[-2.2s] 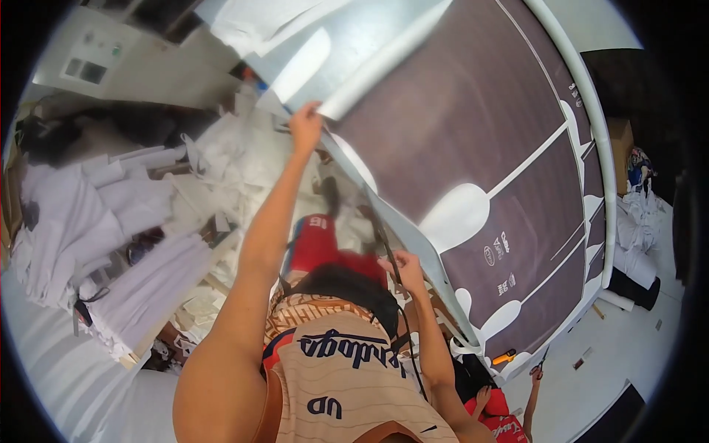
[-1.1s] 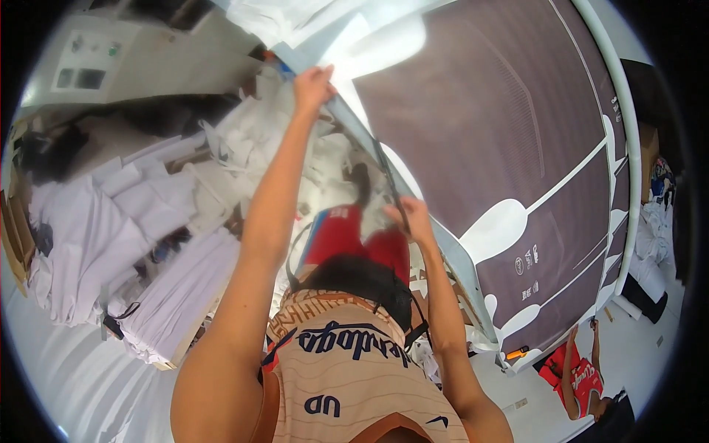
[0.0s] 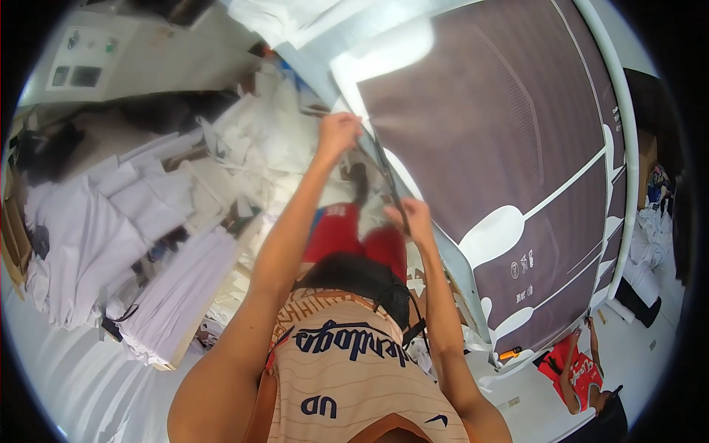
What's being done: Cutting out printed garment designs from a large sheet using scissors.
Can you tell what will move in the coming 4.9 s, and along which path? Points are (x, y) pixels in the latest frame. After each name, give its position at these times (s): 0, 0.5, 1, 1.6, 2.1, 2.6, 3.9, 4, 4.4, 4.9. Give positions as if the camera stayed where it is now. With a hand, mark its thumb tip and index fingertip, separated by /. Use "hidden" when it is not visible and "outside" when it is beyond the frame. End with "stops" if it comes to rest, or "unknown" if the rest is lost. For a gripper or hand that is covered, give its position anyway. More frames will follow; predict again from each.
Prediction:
long black scissors: (390, 183) (385, 167) (363, 98) (450, 161) (307, 124) (321, 89) (420, 82) (424, 80) (455, 71) (453, 57)
large brown printed paper sheet: (504, 166) (504, 160) (518, 162) (552, 116) (516, 143) (500, 148) (558, 116) (558, 113) (563, 108) (563, 100)
left hand: (361, 118)/(361, 124) (361, 118)/(361, 123) (343, 140)/(342, 145) (369, 55)/(358, 33) (361, 66)/(348, 78) (359, 64)/(347, 73) (356, 62)/(345, 73) (353, 62)/(343, 73) (355, 62)/(345, 71) (352, 56)/(338, 65)
right hand: (385, 209)/(396, 216) (373, 185)/(385, 193) (353, 135)/(370, 152) (428, 173)/(427, 189) (273, 142)/(266, 160) (287, 87)/(281, 102) (401, 91)/(405, 112) (405, 90)/(411, 109) (445, 90)/(455, 106) (445, 73)/(458, 89)

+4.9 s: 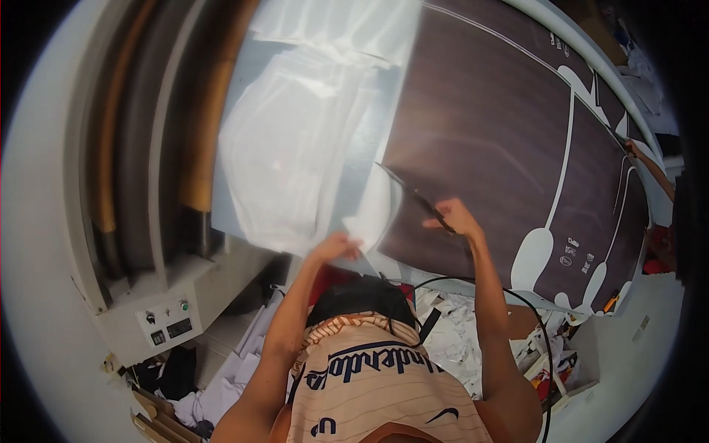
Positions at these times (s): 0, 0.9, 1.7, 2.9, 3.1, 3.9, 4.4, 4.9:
long black scissors: (421, 202) (377, 217) (369, 215) (397, 136) (401, 123) (416, 65) (419, 44) (429, 34)
large brown printed paper sheet: (515, 155) (502, 177) (499, 182) (499, 166) (496, 162) (502, 140) stops
white paper offcut strip: (374, 213) (361, 205) (363, 202) (375, 203) (378, 199) (382, 172) stops
left hand: (360, 242)/(357, 252) (379, 164)/(376, 167) (380, 165)/(378, 168) (377, 164)/(376, 169) (376, 165)/(376, 168) (379, 165)/(379, 167) stops
right hand: (424, 225)/(439, 223) (360, 239)/(368, 248) (352, 224)/(358, 234) (383, 135)/(388, 152) (386, 120)/(391, 139) (403, 64)/(405, 79) (407, 39)/(409, 54) (417, 32)/(423, 49)

